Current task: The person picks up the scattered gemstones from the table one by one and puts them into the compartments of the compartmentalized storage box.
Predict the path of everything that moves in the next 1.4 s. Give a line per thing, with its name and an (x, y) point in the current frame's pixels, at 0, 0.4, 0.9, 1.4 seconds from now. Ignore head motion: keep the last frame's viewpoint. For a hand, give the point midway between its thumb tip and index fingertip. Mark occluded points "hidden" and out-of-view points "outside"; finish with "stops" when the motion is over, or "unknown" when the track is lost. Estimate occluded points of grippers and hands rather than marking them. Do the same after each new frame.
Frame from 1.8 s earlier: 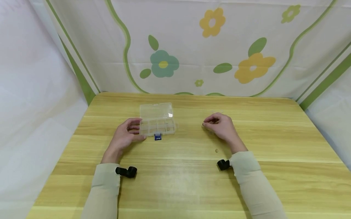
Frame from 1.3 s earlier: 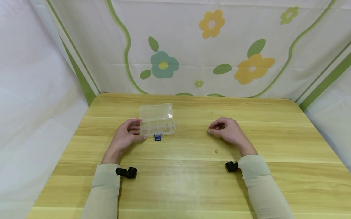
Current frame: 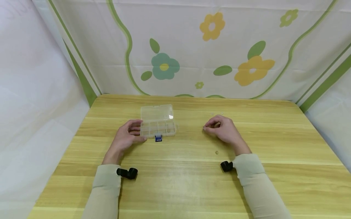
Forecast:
small clear gemstone: (203, 129) (197, 126) (189, 126) (181, 126)
right hand: (205, 129) (197, 126) (189, 125) (181, 126)

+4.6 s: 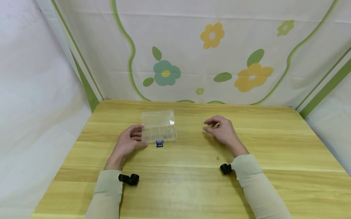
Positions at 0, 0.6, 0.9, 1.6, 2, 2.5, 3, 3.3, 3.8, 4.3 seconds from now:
dark brown gemstone: hidden (230, 136) (230, 136) (230, 137) (229, 136) (225, 133) (215, 130) (210, 129) (203, 128) (199, 128)
right hand: (205, 126) (225, 127) (230, 130) (231, 137) (231, 136) (227, 133) (218, 130) (213, 129) (205, 129) (201, 128)

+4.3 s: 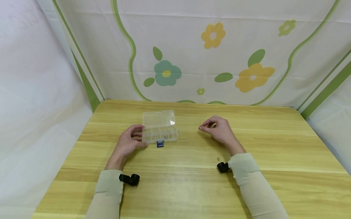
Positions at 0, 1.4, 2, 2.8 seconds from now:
dark brown gemstone: (199, 128) (182, 128) (175, 128) (164, 130)
right hand: (201, 128) (183, 128) (175, 128) (164, 131)

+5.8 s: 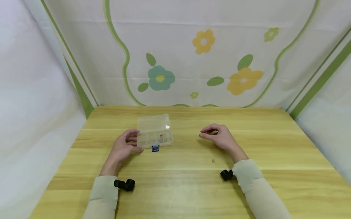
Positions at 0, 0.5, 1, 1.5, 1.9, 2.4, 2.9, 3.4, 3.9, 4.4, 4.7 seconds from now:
amber gemstone: (213, 161) (213, 161) (213, 161) (213, 161) (213, 161) (212, 158) (210, 154) (207, 149) (197, 142) (192, 139) (187, 138)
right hand: (201, 135) (208, 141) (212, 147) (212, 154) (214, 160) (212, 160) (211, 154) (208, 148) (199, 141) (192, 138) (188, 137)

